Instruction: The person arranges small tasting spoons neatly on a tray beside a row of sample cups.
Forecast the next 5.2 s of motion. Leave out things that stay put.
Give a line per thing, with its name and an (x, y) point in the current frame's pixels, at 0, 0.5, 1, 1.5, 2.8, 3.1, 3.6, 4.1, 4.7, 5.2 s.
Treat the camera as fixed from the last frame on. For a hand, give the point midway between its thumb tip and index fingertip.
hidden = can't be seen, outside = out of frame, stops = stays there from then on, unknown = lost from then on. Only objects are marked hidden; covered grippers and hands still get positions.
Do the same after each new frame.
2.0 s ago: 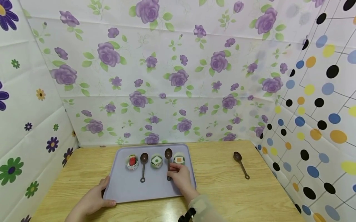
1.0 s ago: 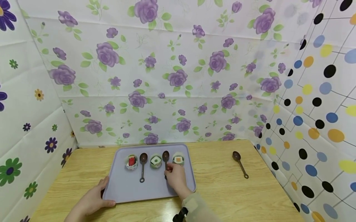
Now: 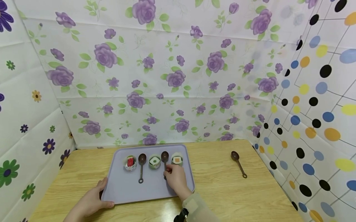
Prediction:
right hand: (163, 169) (165, 168) (167, 168) (182, 165) (240, 163) (239, 163) (237, 163) (237, 164) stops

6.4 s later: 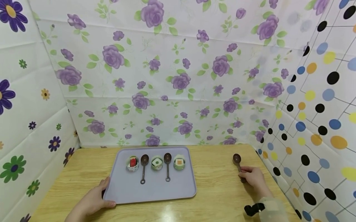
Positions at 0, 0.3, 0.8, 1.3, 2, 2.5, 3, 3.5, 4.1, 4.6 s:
small brown spoon: (240, 168) (235, 167) (229, 167) (222, 167) (203, 166) (194, 164) (190, 163) (190, 165) stops
right hand: (236, 169) (232, 168) (226, 168) (218, 168) (201, 167) (192, 166) (188, 164) (187, 165) (186, 167) (184, 169)

